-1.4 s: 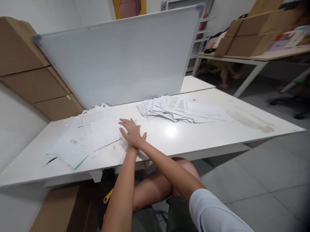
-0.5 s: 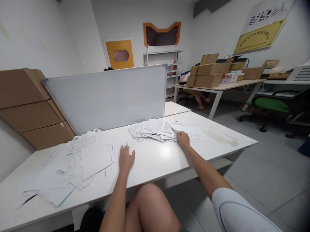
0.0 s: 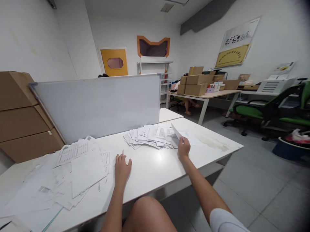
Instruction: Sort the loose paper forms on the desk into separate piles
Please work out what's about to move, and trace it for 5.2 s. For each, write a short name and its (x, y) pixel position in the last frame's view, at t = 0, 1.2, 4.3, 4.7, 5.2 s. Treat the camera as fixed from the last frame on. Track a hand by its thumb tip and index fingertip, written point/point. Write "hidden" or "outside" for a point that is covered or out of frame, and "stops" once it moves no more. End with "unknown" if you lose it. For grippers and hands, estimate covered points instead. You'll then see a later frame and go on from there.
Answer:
cream stapler: hidden (126, 171) hidden (134, 161) (133, 164)
mostly blank white form: (178, 133) (147, 168) (85, 167) stops
left hand: (129, 159)/(127, 157) (126, 161)/(130, 156) (134, 163)/(132, 156) (136, 164)/(132, 159) (135, 164)/(133, 163)
right hand: (181, 138)/(178, 137) (146, 190)/(137, 182) (129, 151)/(126, 146) (158, 139)/(157, 135) (174, 138)/(174, 139)

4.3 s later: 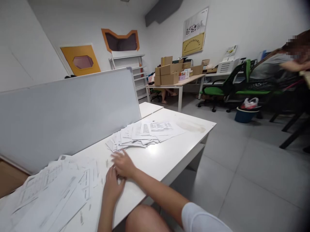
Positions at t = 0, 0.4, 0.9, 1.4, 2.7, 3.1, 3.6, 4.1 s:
cream stapler: hidden (121, 175) (120, 179) (121, 180) (117, 182) (116, 182) (116, 185) (116, 186)
white form with dark printed blocks: (161, 127) (161, 127) (158, 130) (159, 129) (161, 129) (159, 127) (158, 129) (154, 131)
left hand: (121, 177)/(118, 169) (124, 177)/(119, 172) (122, 178)/(120, 177) (120, 178)/(120, 177) (111, 175)/(115, 179) (109, 173)/(113, 177) (107, 175)/(113, 179) (106, 176)/(113, 179)
right hand: (112, 166)/(107, 161) (142, 141)/(141, 137) (159, 135)/(158, 136) (155, 136)/(159, 131) (154, 135)/(160, 131) (157, 131)/(159, 130) (158, 134)/(158, 133) (158, 138)/(160, 143)

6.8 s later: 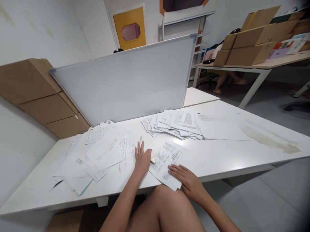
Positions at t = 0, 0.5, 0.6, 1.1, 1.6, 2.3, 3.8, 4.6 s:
cream stapler: (152, 159) (149, 160) (150, 159) (152, 157) (149, 152) (147, 152) (147, 157) (145, 159)
white form with dark printed blocks: (168, 162) (203, 159) (213, 153) (106, 146) stops
plain white paper form: (220, 128) (220, 128) (220, 128) (220, 128) (220, 128) (216, 127) (205, 130) (159, 163)
left hand: (149, 151)/(152, 150) (147, 154)/(151, 150) (151, 156)/(155, 151) (152, 157)/(156, 151) (151, 153)/(152, 150) (149, 152)/(150, 151) (150, 157)/(152, 155) (142, 153)/(144, 149)
right hand: (180, 179)/(166, 170) (200, 172)/(196, 158) (193, 166)/(194, 151) (132, 160)/(129, 153) (184, 127)/(188, 122) (201, 132)/(200, 127) (210, 135)/(203, 133) (167, 175)/(159, 169)

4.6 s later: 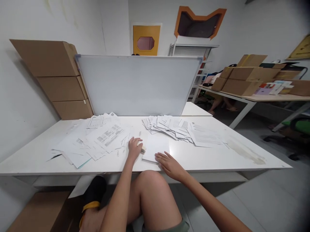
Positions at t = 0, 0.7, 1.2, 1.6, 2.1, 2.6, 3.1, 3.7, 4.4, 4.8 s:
cream stapler: (142, 150) (141, 149) (143, 147) (143, 142) (131, 143) hidden hidden hidden hidden (148, 150)
plain white paper form: (156, 150) (158, 147) (159, 150) (158, 151) (155, 150) (155, 156) (159, 159) (178, 164) (110, 144) (110, 141)
left hand: (140, 144)/(142, 141) (141, 145)/(143, 141) (141, 145)/(143, 142) (138, 138)/(141, 138) (126, 137)/(128, 135) (143, 137)/(143, 133) (144, 141)/(146, 139) (153, 151)/(150, 148) (154, 158)/(150, 153) (153, 150)/(148, 151)
right hand: (160, 164)/(153, 159) (158, 165)/(152, 160) (153, 166)/(148, 160) (148, 144)/(145, 139) (134, 145)/(133, 144) (134, 145)/(130, 144) (135, 147)/(130, 144) (189, 179)/(185, 166) (125, 142)/(116, 139) (155, 134)/(148, 133)

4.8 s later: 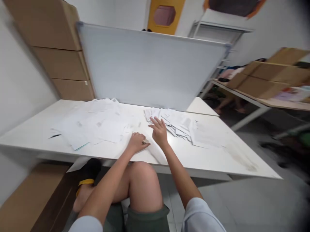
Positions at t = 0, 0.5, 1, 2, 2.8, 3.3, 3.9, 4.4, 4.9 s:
white form with paragraph text: (204, 135) (200, 133) (160, 143) (154, 150) (154, 150) (126, 133) (98, 117) (102, 116) (102, 116)
left hand: (150, 143)/(144, 142) (148, 142)/(145, 140) (144, 137)/(144, 140) (145, 137)/(145, 136) (143, 139)/(144, 139) (141, 140)/(142, 143) (143, 141)/(142, 143) (143, 136)/(143, 138) (143, 134)/(143, 137)
right hand: (154, 128)/(147, 126) (198, 142)/(197, 142) (167, 161)/(160, 154) (139, 128)/(140, 120) (149, 134)/(146, 129) unknown

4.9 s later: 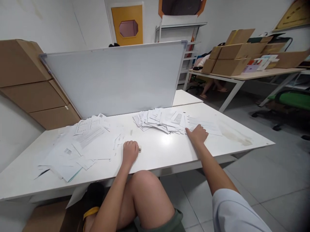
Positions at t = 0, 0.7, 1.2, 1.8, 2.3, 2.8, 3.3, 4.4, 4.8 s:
cream stapler: (139, 150) (139, 151) (139, 150) (139, 149) (136, 148) (132, 146) (133, 148) (137, 146) (135, 149)
white form with printed rows: (203, 126) (205, 133) (205, 134) (196, 123) (135, 162) (150, 163) (145, 152) (146, 150) (157, 155)
white form with shaded header: hidden (214, 137) (216, 140) (206, 139) stops
right hand: (187, 128)/(198, 126) (187, 130)/(188, 131) (187, 130)/(189, 131) (188, 130)/(186, 129) (162, 163)/(159, 163) (173, 184)/(171, 184) (162, 177)/(159, 165) (160, 172)/(158, 163) (176, 166)/(176, 158)

